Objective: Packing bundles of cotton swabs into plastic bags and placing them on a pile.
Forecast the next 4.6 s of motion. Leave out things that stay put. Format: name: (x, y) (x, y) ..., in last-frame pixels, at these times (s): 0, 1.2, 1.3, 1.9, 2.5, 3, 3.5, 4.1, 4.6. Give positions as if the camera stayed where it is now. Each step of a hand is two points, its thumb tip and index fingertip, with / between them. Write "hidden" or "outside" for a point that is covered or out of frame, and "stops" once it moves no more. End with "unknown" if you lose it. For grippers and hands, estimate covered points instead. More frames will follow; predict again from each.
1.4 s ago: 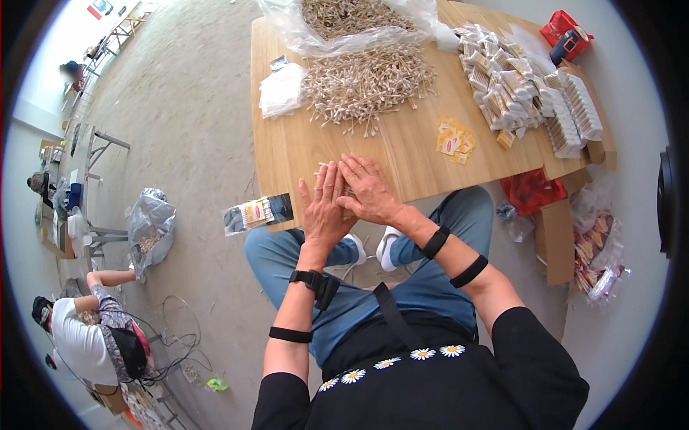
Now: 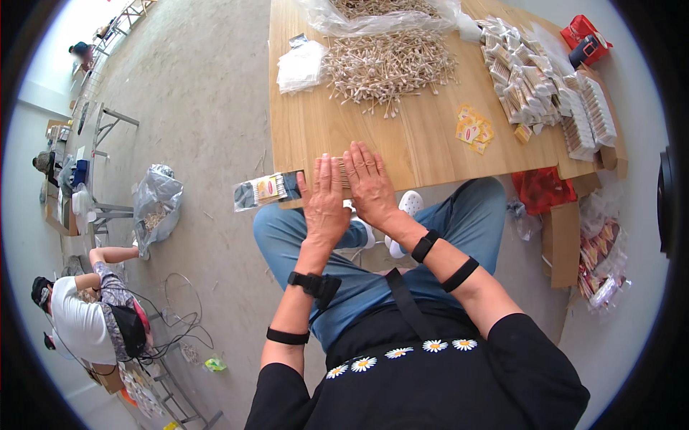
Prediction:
bundle of cotton swabs: (341, 173) (340, 174) (340, 174) (333, 177) (343, 175) (336, 175) (332, 178) stops
left hand: (343, 204)/(332, 161) (343, 208)/(317, 162) (343, 208)/(316, 161) (338, 201)/(319, 157) (335, 198)/(326, 159) (334, 195)/(324, 159) (328, 212)/(310, 170) (332, 210)/(310, 167) (328, 195)/(318, 164)
right hand: (354, 189)/(347, 153) (354, 194)/(346, 155) (354, 194)/(346, 155) (342, 196)/(336, 157) (358, 206)/(366, 155) (347, 197)/(338, 156) (342, 200)/(332, 161) (337, 186)/(332, 162) (340, 189)/(333, 162)

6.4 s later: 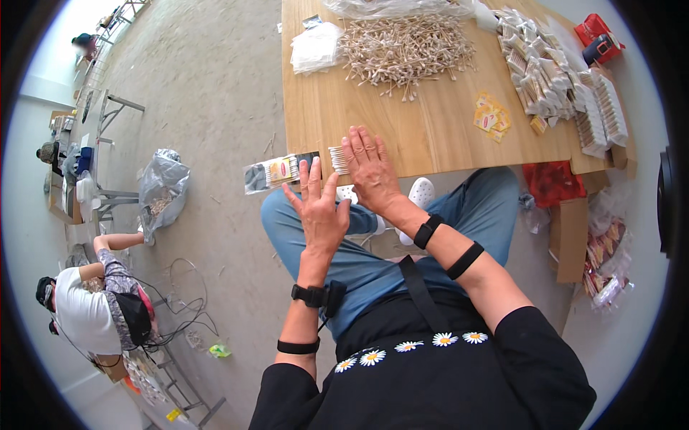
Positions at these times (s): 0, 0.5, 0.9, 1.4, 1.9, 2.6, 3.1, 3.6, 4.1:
left hand: (346, 204)/(337, 176) (347, 201)/(339, 176) (343, 193)/(338, 171) (339, 187)/(334, 169) (338, 187)/(332, 167) (334, 178)/(332, 162) (333, 178)/(332, 162) (335, 177)/(332, 158) (329, 170)/(328, 157)

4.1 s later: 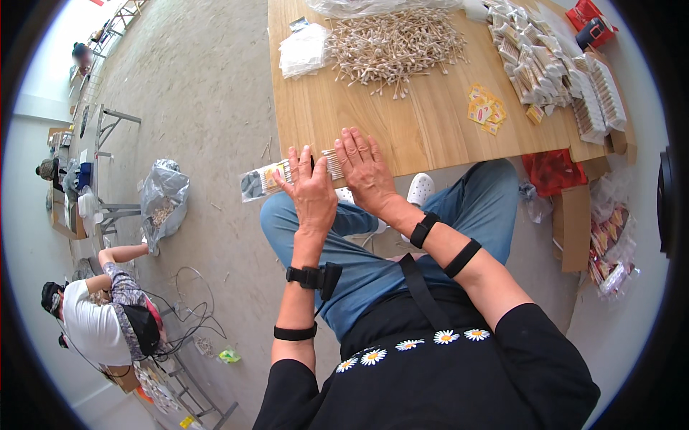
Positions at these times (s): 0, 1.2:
left hand: (325, 172)/(323, 159) (359, 118)/(360, 114)

